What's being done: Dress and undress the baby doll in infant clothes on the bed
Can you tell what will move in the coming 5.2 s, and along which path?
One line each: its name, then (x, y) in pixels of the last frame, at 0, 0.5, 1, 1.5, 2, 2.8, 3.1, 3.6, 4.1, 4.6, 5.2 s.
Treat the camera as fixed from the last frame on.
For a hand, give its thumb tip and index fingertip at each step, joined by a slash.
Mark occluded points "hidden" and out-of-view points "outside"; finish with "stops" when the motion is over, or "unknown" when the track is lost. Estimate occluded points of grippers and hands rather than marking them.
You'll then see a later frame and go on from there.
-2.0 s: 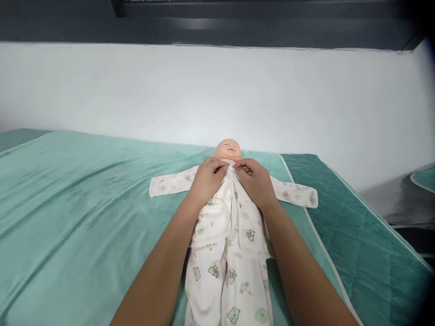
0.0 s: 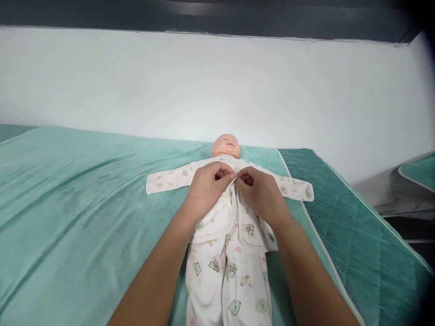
left hand: (234, 175)/(236, 176) (232, 173)/(234, 175) (232, 174)/(233, 174) (233, 174)/(233, 167) (227, 177)/(233, 169) (226, 163)/(232, 162) (227, 163)/(232, 162) (226, 164)/(231, 163) (226, 165)/(233, 161) (220, 167)/(230, 164) (218, 168)/(226, 168)
right hand: (238, 178)/(240, 184) (237, 174)/(238, 175) (235, 178)/(235, 176) (230, 183)/(232, 178) (233, 180)/(234, 177) (242, 167)/(233, 164) (238, 168)/(231, 162) (229, 171)/(230, 161) (234, 163)/(231, 162) (235, 165)/(231, 162) (238, 166)/(230, 166)

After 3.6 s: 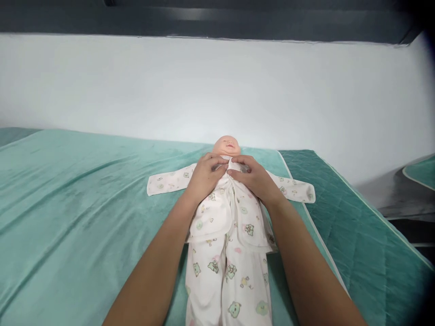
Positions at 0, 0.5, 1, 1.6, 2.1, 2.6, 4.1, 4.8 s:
left hand: (226, 165)/(231, 165) (227, 166)/(234, 163) (221, 168)/(231, 165) (219, 169)/(227, 169) (218, 169)/(226, 169) (217, 169)/(228, 166) (215, 169)/(226, 169) (229, 162)/(227, 165)
right hand: (230, 172)/(231, 162) (235, 164)/(232, 163) (235, 166)/(232, 163) (239, 168)/(231, 167) (244, 174)/(229, 170) (239, 175)/(226, 168) (229, 165)/(232, 173) (233, 162)/(230, 166)

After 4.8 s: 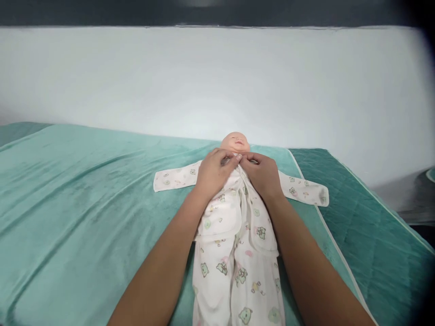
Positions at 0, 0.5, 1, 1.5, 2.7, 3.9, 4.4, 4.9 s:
left hand: (238, 158)/(236, 162) (233, 161)/(233, 164) (232, 165)/(231, 167) (232, 161)/(241, 159) (240, 197)/(233, 200) (243, 200)/(237, 204) (249, 204)/(237, 208) (240, 202)/(238, 207)
right hand: (241, 159)/(239, 163) (242, 160)/(238, 163) (241, 160)/(238, 165) (245, 154)/(241, 162) (250, 206)/(265, 218) (247, 203)/(243, 197) (242, 208)/(241, 202) (246, 196)/(243, 195)

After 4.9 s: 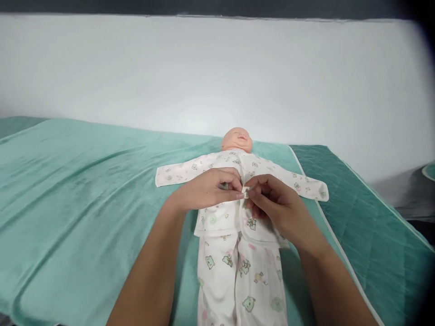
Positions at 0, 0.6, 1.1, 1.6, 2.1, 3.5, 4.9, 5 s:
white printed baby shirt: (243, 188) (243, 189) (240, 194) (241, 203) (239, 196) (241, 203) stops
white printed baby pants: (241, 278) (241, 278) (241, 278) (241, 278) (241, 278) (241, 278) (233, 273) (233, 273)
left hand: (245, 195)/(242, 200) (242, 191)/(243, 191) (184, 203)/(191, 200) (190, 230)/(203, 230) (170, 197)/(173, 179) (182, 229)/(193, 209) outside/(195, 318) outside/(196, 319)
right hand: (250, 189)/(247, 189) (253, 191)/(248, 190) (241, 240)/(229, 233) (241, 254)/(230, 259) (312, 215)/(314, 194) (295, 279)/(283, 251) outside outside

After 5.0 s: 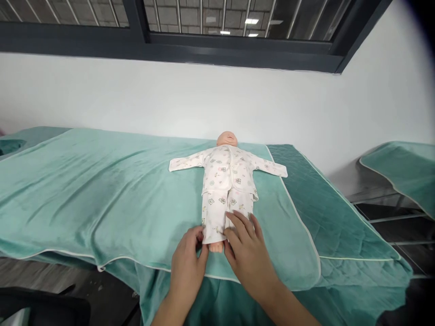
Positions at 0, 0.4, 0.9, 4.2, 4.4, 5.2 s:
white garment with teal prints: hidden hidden hidden hidden (31, 321) (261, 214)
left hand: (206, 240)/(207, 232) (202, 245)/(204, 243) (230, 242)/(235, 234) unknown
right hand: (229, 240)/(224, 239) (236, 248)/(228, 246) (255, 250)/(252, 236) unknown

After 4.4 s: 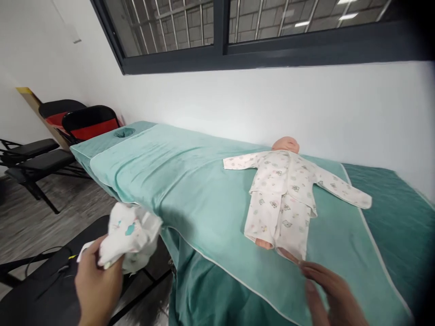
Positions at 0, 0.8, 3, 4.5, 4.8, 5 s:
white garment with teal prints: (130, 237) (317, 242) (396, 250) stops
left hand: (122, 248)/(112, 236) (258, 253)/(254, 221) (248, 187)/(253, 184) (284, 148)/(292, 146) (285, 149)/(291, 149) (286, 154)/(291, 153)
right hand: (292, 283)/(292, 267) (329, 246)/(330, 228) (357, 239)/(361, 241) (293, 153)/(287, 149) unknown

